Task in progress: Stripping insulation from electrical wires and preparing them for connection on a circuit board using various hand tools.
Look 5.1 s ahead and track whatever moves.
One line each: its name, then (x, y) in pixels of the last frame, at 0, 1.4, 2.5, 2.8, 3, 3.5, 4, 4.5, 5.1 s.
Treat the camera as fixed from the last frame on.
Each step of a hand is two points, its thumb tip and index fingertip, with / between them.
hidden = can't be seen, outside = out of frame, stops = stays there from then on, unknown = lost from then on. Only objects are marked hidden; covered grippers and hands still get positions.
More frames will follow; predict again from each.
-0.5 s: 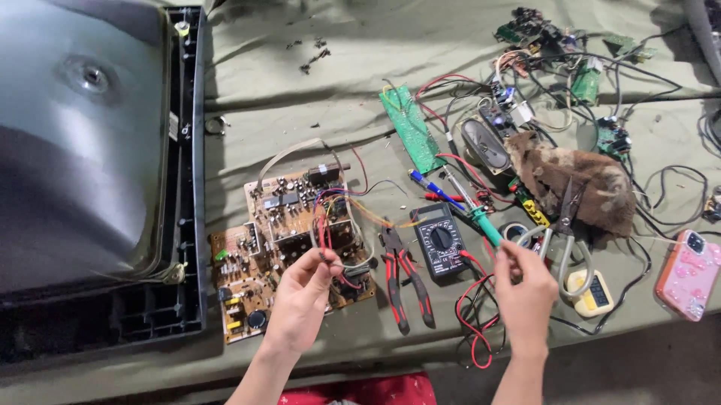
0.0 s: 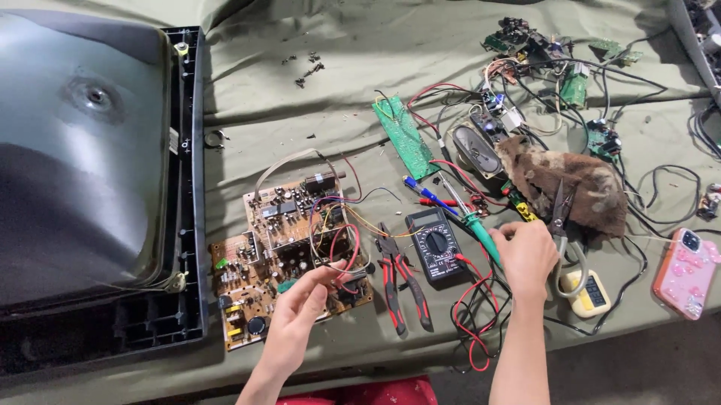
black electrical tape roll: hidden (358, 363) (356, 374) (351, 384) (344, 365) (337, 377) (346, 368) (350, 376) (347, 374)
left hand: (323, 285)/(343, 267) (331, 385)/(341, 338) (338, 359)/(344, 344) (334, 372)/(343, 351) (335, 356)/(339, 338) (323, 365)/(337, 341) (333, 357)/(343, 316) (346, 362)/(357, 358) (341, 367)/(351, 353)
right hand: (491, 230)/(499, 238) (369, 395)/(353, 387) outside/(338, 378) outside/(337, 395) (338, 394)/(327, 379) outside/(329, 386) (340, 397)/(333, 373) outside/(328, 383) outside/(334, 378)

